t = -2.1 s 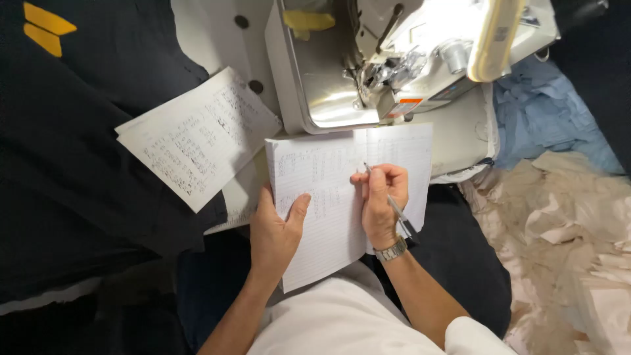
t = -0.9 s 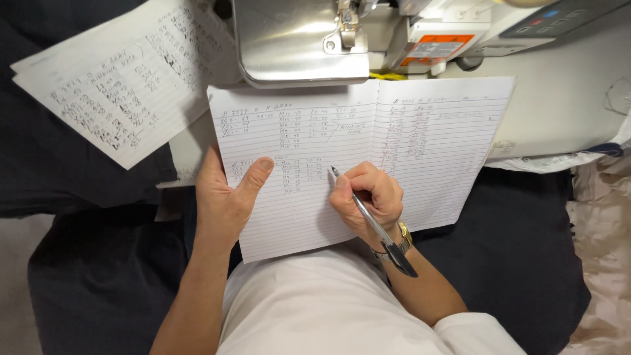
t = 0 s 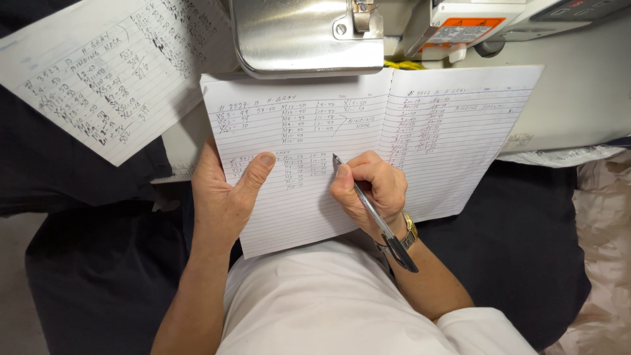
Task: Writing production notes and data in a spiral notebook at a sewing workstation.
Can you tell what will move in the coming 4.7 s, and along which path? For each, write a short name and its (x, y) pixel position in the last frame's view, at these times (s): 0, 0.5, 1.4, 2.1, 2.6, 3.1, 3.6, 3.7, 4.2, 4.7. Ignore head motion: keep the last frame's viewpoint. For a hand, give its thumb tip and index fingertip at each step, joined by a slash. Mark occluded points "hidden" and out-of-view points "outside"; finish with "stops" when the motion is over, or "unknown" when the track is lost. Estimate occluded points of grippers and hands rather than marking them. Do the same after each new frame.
ballpoint pen with black cap: (375, 214) (377, 212) (379, 213) (381, 215) (391, 220) (390, 214) (387, 212) (387, 213) (391, 212) (391, 224)
right hand: (344, 165)/(350, 183) (345, 162)/(354, 181) (350, 162)/(360, 183) (355, 161)/(365, 185) (363, 170)/(371, 191) (359, 165)/(368, 186) (357, 161)/(366, 183) (358, 162)/(366, 185) (361, 162)/(369, 184) (359, 175)/(367, 194)

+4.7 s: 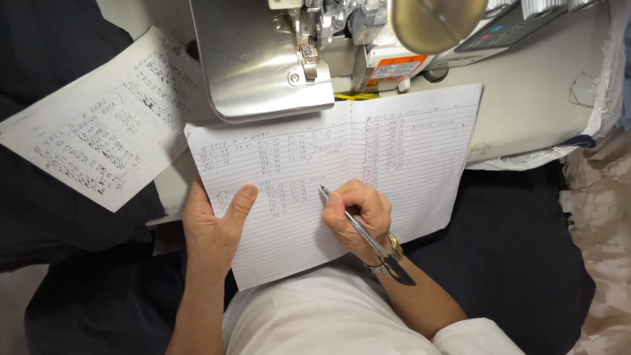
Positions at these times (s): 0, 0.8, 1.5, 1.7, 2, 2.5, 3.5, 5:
ballpoint pen with black cap: (367, 236) (358, 230) (356, 229) (359, 229) (358, 230) (361, 232) (367, 232) (355, 253)
left hand: (252, 186)/(233, 163) (246, 182)/(227, 162) (248, 183)/(229, 163) (247, 183)/(229, 163) (248, 183)/(228, 162) (250, 184)/(227, 159) (249, 183)/(229, 161) (245, 191)/(225, 174)
right hand: (332, 194)/(342, 211) (322, 192)/(333, 208) (322, 187)/(332, 205) (322, 190)/(334, 207) (326, 188)/(337, 206) (330, 188)/(341, 206) (335, 191)/(346, 210) (323, 212)/(338, 220)

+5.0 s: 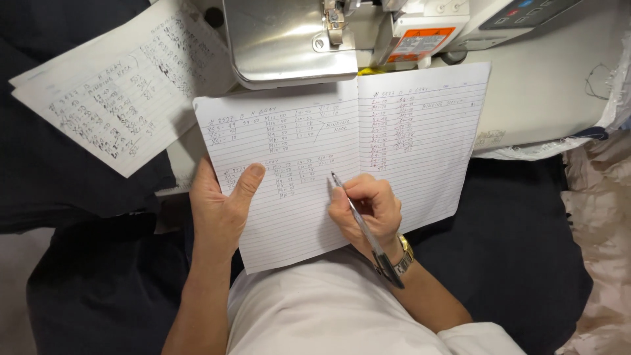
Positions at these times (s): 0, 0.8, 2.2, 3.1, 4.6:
lined notebook with yellow yarn tie: (339, 166) (337, 163) (319, 197) (220, 213) (155, 199)
ballpoint pen with black cap: (367, 231) (366, 223) (418, 238) (356, 220) (274, 221)
left hand: (263, 161)/(243, 143) (259, 159)/(240, 142) (252, 203)/(244, 188) (167, 226)/(162, 192) (156, 209)/(36, 213)
right hand: (336, 189)/(351, 198) (340, 179)/(350, 200) (402, 190)/(400, 172) (315, 184)/(330, 143) (228, 200)/(248, 196)

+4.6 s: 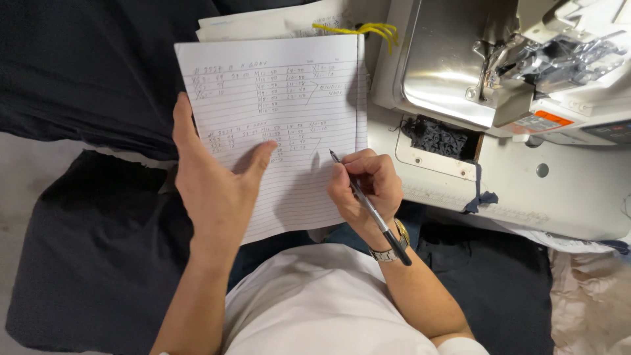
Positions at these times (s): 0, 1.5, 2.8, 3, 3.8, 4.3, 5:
left hand: (272, 144)/(179, 99) (332, 192)/(339, 175) stops
right hand: (336, 167)/(356, 173) (341, 159)/(352, 174) (344, 163)/(355, 174) (343, 161)/(353, 174) (347, 164)/(358, 178) stops

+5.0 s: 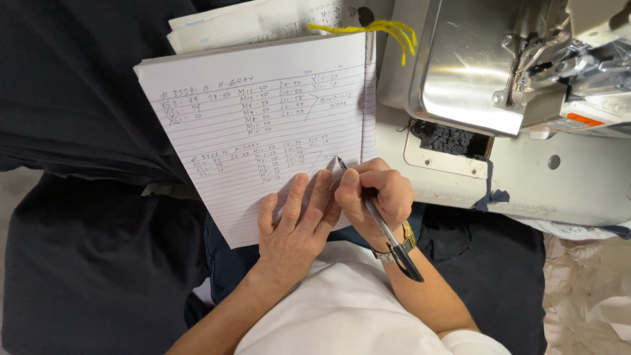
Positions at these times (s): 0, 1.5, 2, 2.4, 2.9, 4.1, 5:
right hand: (353, 172)/(363, 188) (360, 170)/(368, 187) (365, 170)/(373, 187) (341, 179)/(353, 193) (337, 176)/(349, 191) (341, 176)/(350, 191) (347, 180)/(356, 195)

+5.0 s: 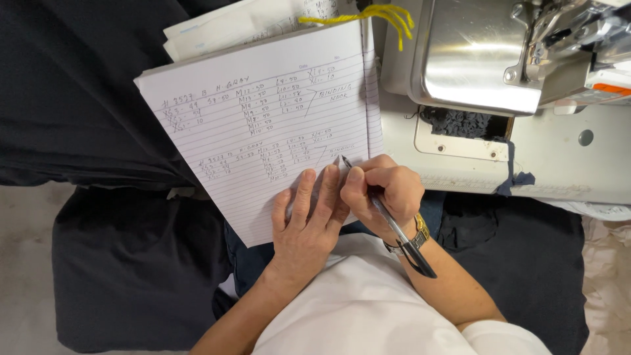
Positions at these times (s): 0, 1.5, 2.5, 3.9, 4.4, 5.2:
lined notebook with yellow yarn tie: (275, 129) (272, 129) (272, 129) (270, 128) (271, 130) (310, 167)
ballpoint pen with black cap: (388, 217) (392, 216) (391, 215) (397, 214) (403, 215) (429, 202)
left hand: (352, 203)/(352, 184) (351, 196)/(348, 183) (348, 199)/(353, 183) (346, 195)/(353, 181) (343, 200)/(354, 181) (364, 258)/(366, 224)
right hand: (355, 172)/(365, 187) (358, 174)/(369, 185) (357, 165)/(367, 181) (371, 165)/(380, 183) (375, 166)/(381, 182) (380, 204)/(389, 216)

